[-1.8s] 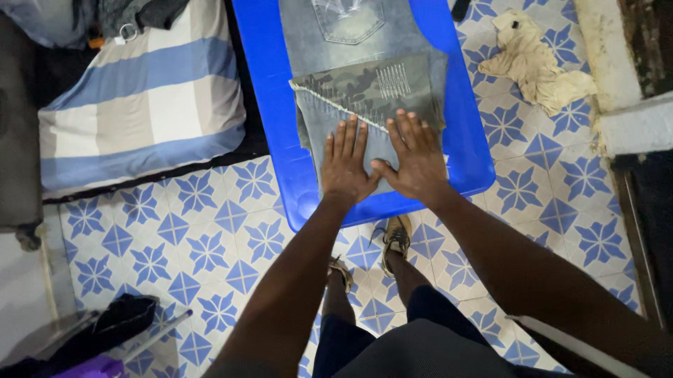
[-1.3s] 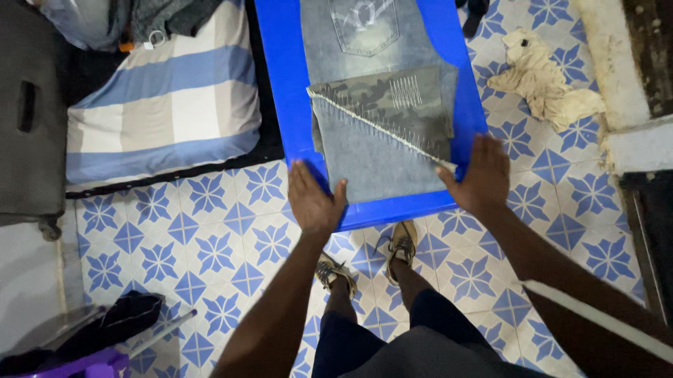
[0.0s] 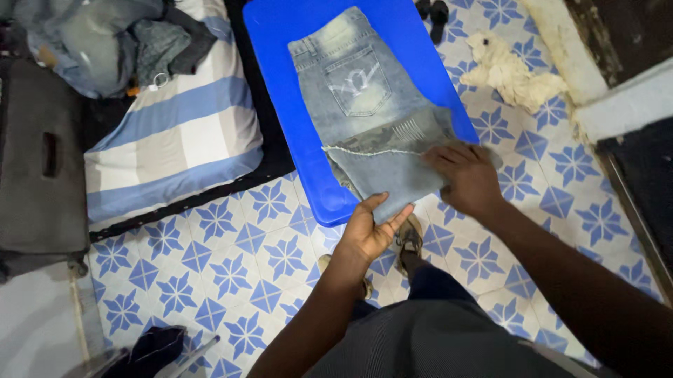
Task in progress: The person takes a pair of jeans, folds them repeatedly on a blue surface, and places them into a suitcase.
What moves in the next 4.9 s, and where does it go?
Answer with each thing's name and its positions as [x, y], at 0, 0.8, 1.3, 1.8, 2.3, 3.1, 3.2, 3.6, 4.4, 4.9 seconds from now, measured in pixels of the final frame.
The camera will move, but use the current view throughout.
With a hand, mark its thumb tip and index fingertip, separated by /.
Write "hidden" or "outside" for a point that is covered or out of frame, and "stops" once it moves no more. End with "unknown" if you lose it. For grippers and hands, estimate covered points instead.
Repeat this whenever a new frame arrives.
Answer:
light blue ripped jeans: [376, 118] [364, 90] [358, 70] [342, 76] [343, 68] [343, 68] [343, 68] [343, 68] [343, 68] [337, 63]
left hand: [384, 196]/[390, 193] [328, 122]/[345, 128] [332, 126]/[333, 130] [317, 118]/[326, 136] [308, 98]/[292, 108] [342, 73]/[308, 62] [349, 73]/[318, 59] [345, 81]/[317, 61] [329, 50]/[296, 33] [310, 94]/[285, 114]
right hand: [442, 190]/[426, 158] [400, 85]/[398, 62] [338, 35]/[332, 22] [317, 44]/[323, 32] [317, 42]/[320, 8] [372, 44]/[393, 8] [365, 59]/[383, 22] [399, 72]/[407, 42] [318, 35]/[313, 10] [366, 40]/[382, 41]

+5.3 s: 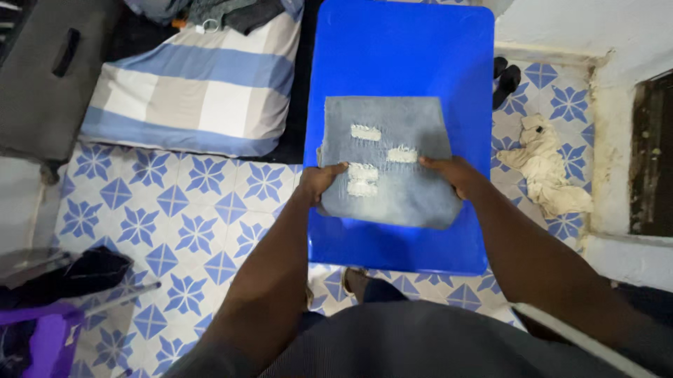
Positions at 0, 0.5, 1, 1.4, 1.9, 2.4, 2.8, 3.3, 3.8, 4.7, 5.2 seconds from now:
light blue ripped jeans: [389, 161] [298, 222] [15, 240] outside outside outside outside outside outside outside outside
left hand: [345, 166]/[336, 174] [245, 211]/[263, 214] outside/[17, 223] outside outside outside outside outside outside outside outside
right hand: [422, 158]/[426, 162] [345, 194]/[345, 196] [116, 181]/[136, 192] outside outside outside outside outside/[30, 57] [5, 75]/[37, 83] outside outside

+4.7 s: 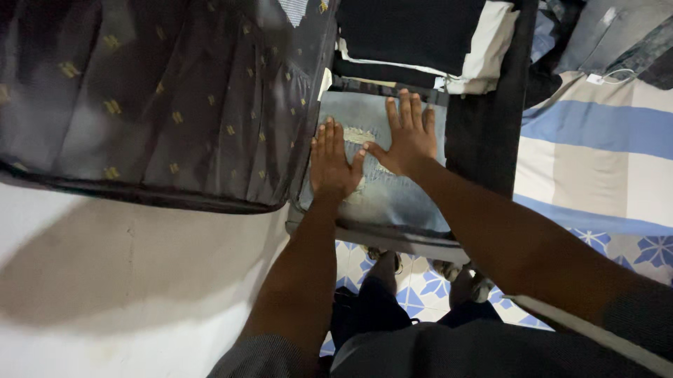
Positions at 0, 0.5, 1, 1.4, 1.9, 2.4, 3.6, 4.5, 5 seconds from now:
left hand: [361, 149]/[335, 123] [363, 150]/[336, 123] [362, 151]/[335, 124] [362, 149]/[335, 122] [368, 177]/[330, 150] [378, 185]/[322, 172] [362, 208]/[337, 127] [350, 204]/[324, 121] [350, 203]/[324, 120]
right hand: [365, 145]/[392, 98] [366, 143]/[392, 97] [364, 143]/[391, 99] [365, 141]/[391, 95] [365, 148]/[377, 104] [361, 161]/[369, 109] [384, 222]/[396, 136] [368, 213]/[385, 128] [366, 214]/[386, 128]

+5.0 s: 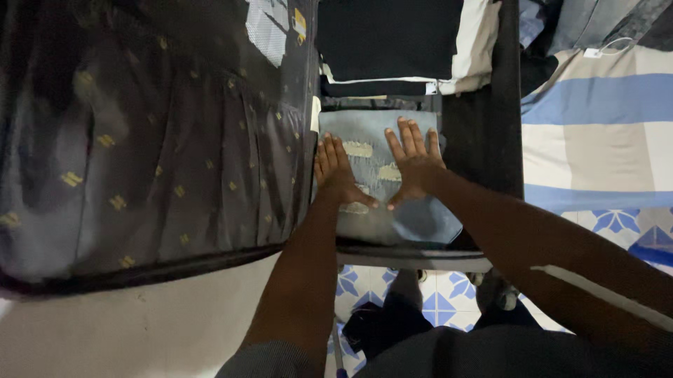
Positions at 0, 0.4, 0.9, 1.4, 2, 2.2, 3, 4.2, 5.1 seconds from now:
paint-splattered jeans with orange tag: [584, 23] [584, 23] [584, 23] [584, 23] [584, 23] [584, 23] [584, 23] outside [665, 15]
left hand: [374, 208]/[333, 138] [365, 206]/[333, 141] [382, 198]/[335, 137] [376, 214]/[336, 141] [412, 138]/[399, 133] [462, 107]/[463, 116] [591, 3]/[576, 23] [595, 13]/[551, 32] outside
right hand: [392, 213]/[390, 131] [389, 207]/[399, 139] [393, 220]/[424, 168] [403, 248]/[425, 175] [440, 176]/[460, 155] [514, 144]/[513, 135] [604, 8]/[585, 26] outside outside

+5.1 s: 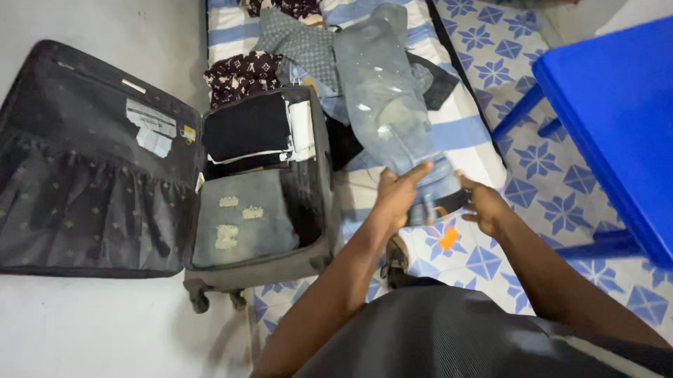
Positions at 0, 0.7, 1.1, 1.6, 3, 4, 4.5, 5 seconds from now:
paint-splattered jeans with orange tag: [389, 110] [574, 271] outside outside outside outside outside outside
black belt: [452, 202] outside outside outside outside outside outside outside
left hand: [428, 165]/[423, 160] outside outside outside outside outside outside outside
right hand: [461, 171]/[455, 180] outside outside unknown

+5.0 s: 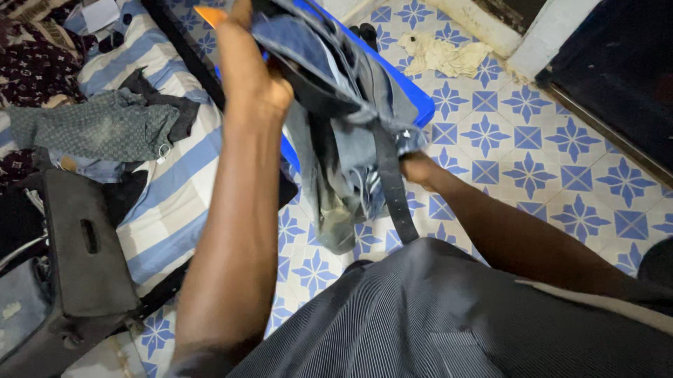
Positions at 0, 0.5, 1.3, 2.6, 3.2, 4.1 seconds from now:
paint-splattered jeans with orange tag: [336, 126] [319, 115] [343, 90] [343, 101] [328, 116] [346, 99]
black belt: [352, 108] [300, 70] [323, 47] [311, 65] [333, 106] [397, 30]
right hand: [398, 155]/[398, 153] [408, 25]/[396, 29] [351, 30]/[359, 30] [326, 107]/[324, 87] [324, 60]/[339, 63] [452, 37]/[451, 39]

